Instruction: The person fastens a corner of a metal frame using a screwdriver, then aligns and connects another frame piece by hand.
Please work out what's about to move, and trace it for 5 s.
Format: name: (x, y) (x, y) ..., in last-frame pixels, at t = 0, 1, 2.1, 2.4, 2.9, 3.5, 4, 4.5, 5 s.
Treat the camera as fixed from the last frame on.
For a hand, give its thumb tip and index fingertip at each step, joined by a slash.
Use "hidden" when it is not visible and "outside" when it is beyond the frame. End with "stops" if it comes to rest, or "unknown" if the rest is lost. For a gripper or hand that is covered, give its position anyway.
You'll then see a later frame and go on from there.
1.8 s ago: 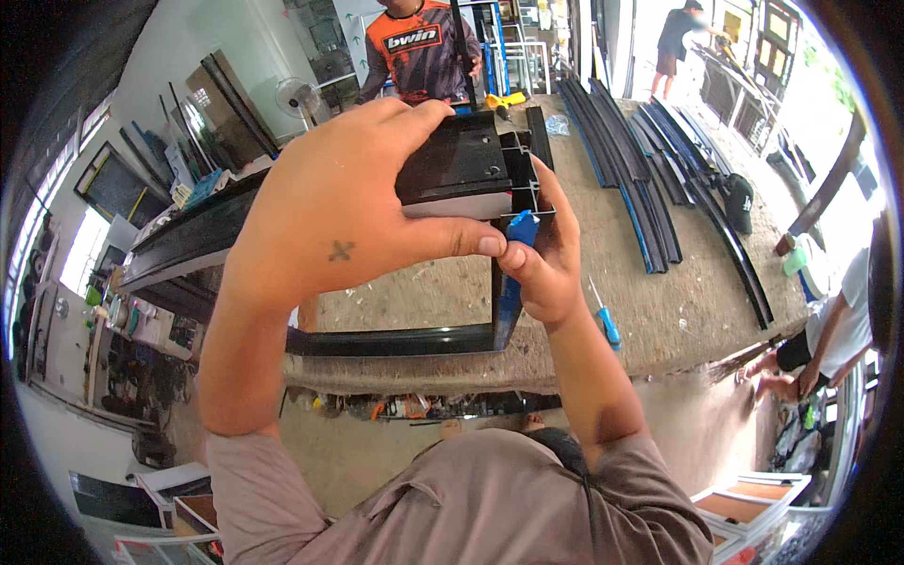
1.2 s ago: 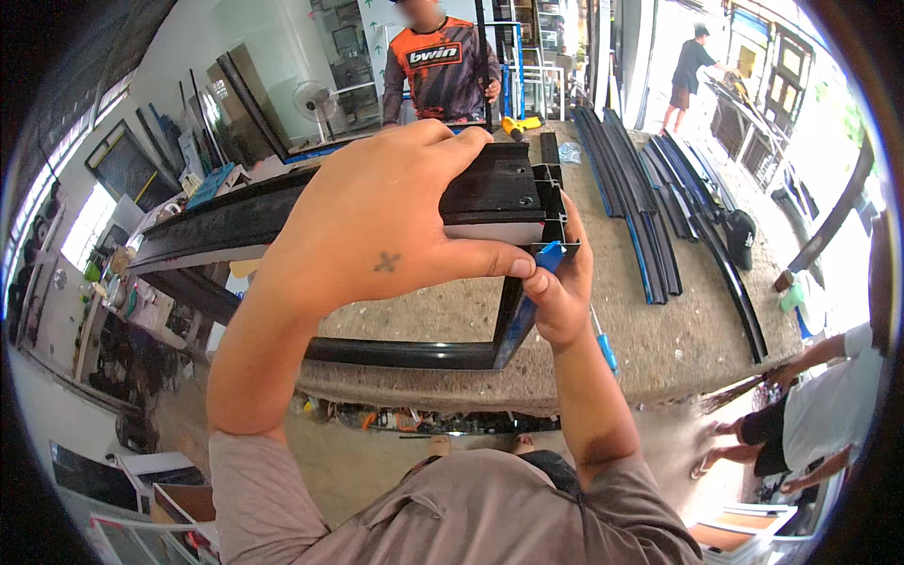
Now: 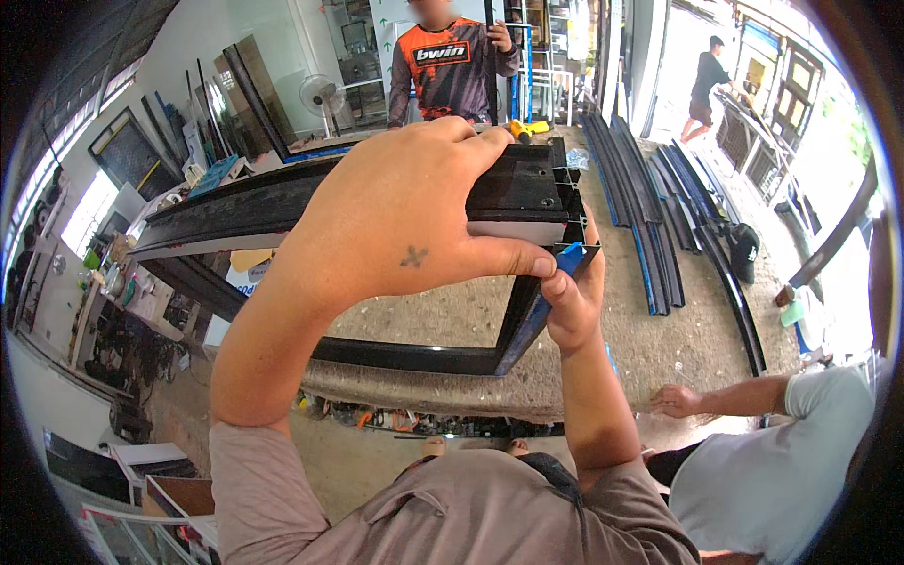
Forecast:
black aluminium frame with blue film: (506, 191) (505, 187) (458, 174) (457, 177) (443, 173) (414, 181) (443, 188) (446, 178) (481, 194)
left hand: (520, 260)/(495, 132) (508, 234)/(488, 135) (491, 221)/(486, 136) (499, 221)/(482, 137) (492, 228)/(489, 136) (477, 248)/(482, 136) (500, 244)/(498, 145) (461, 251)/(466, 130) (477, 261)/(482, 144)
right hand: (555, 281)/(566, 197) (556, 275)/(556, 192) (510, 274)/(534, 180) (509, 277)/(531, 183) (511, 285)/(528, 182) (500, 297)/(525, 184) (496, 272)/(527, 182) (545, 272)/(550, 185) (578, 273)/(577, 195)

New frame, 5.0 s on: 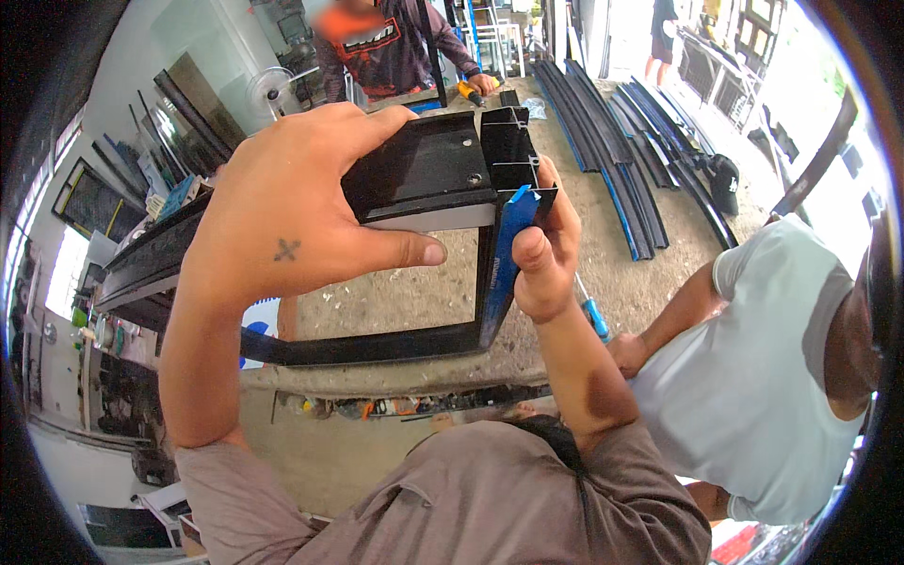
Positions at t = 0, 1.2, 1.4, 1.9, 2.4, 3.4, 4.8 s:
black aluminium frame with blue film: (417, 169) (442, 187) (316, 184) (379, 146) (394, 183) (340, 181) (340, 181)
left hand: (409, 254)/(391, 118) (416, 269)/(392, 106) (311, 248)/(282, 140) (344, 216)/(343, 136) (314, 240)/(261, 140) (431, 389)/(419, 382) (431, 417)/(425, 425)
right hand: (531, 247)/(524, 151) (504, 332)/(548, 256) (634, 338)/(656, 289) (472, 411)/(462, 323) (554, 430)/(559, 424) (410, 221)/(405, 196) (391, 212)/(383, 192)

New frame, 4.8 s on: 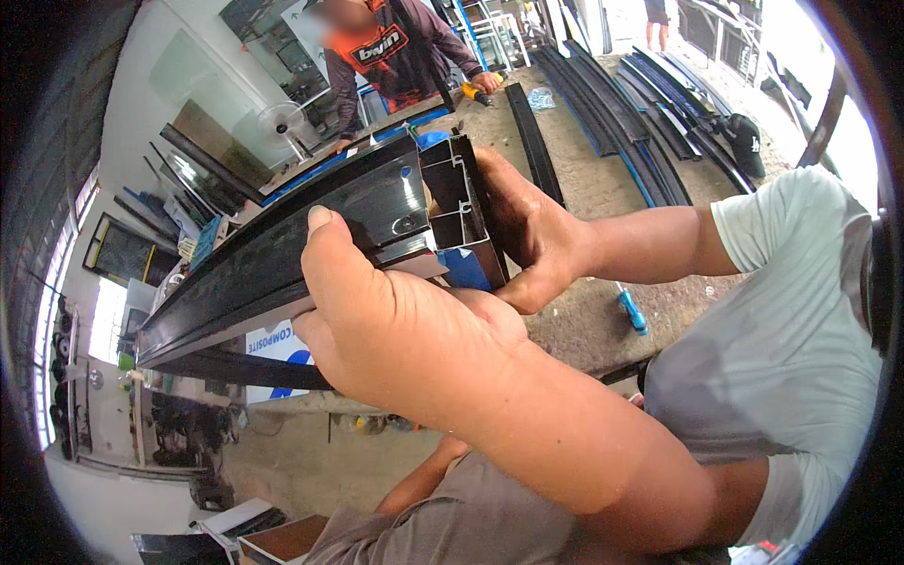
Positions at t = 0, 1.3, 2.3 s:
black aluminium frame with blue film: (353, 209) (353, 209) (358, 169)
left hand: (478, 425)/(473, 433) (307, 488)/(196, 310) (336, 375)/(323, 150)
right hand: (377, 257)/(362, 242) (438, 307)/(423, 296) (480, 250)/(452, 134)

